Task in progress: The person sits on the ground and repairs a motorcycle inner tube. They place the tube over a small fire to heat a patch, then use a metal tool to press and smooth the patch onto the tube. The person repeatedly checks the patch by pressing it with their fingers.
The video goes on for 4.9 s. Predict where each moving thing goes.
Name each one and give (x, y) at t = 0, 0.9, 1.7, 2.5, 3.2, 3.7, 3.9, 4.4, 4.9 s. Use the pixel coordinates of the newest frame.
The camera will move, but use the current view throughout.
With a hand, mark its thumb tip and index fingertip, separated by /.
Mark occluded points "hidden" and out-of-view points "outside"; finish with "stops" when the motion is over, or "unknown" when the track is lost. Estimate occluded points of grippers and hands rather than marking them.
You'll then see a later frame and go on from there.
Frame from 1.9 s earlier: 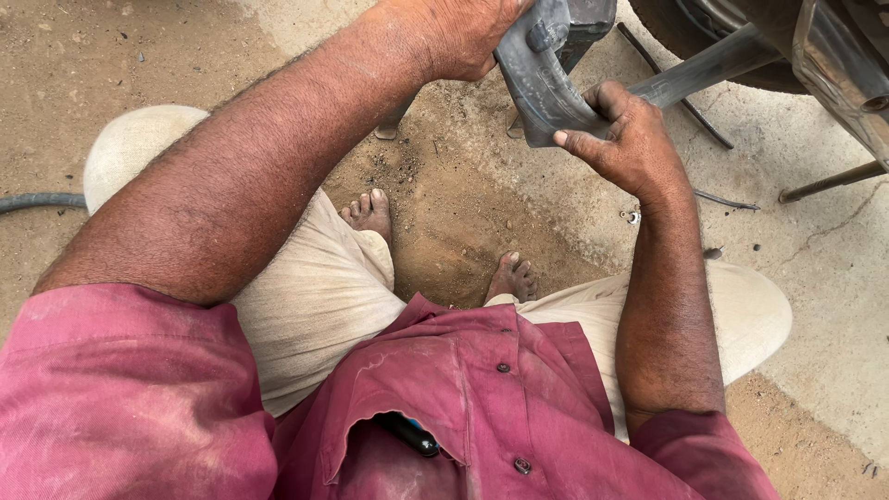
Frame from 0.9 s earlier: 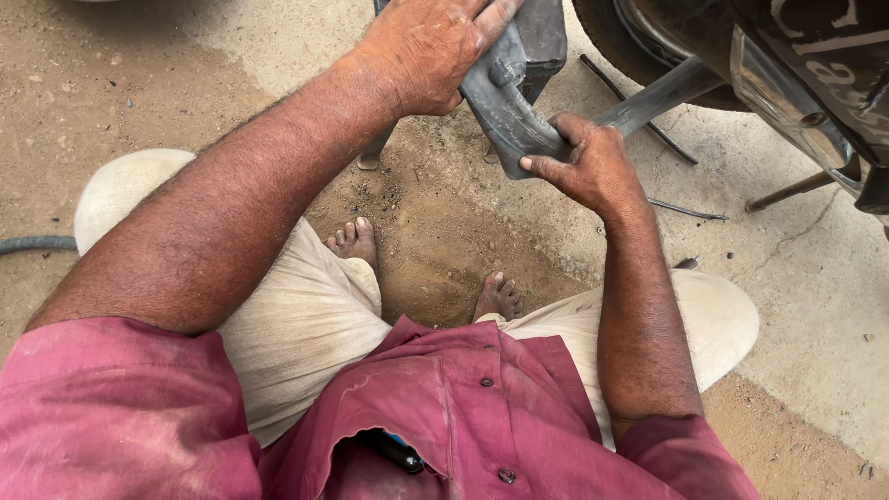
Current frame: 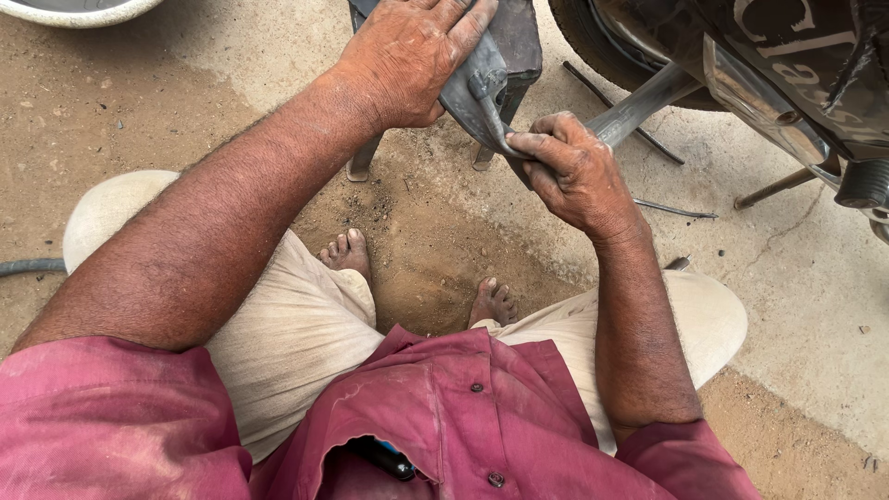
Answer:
gray rubber inner tube: (486, 117) (487, 127) (508, 112) (498, 121) (489, 119) (489, 120) stops
right hand: (524, 167)/(508, 141) (496, 140)/(492, 122) (536, 120)/(544, 123) (523, 127)/(513, 92) (507, 130)/(507, 91) (516, 129)/(502, 95) (516, 130)/(502, 97) stops

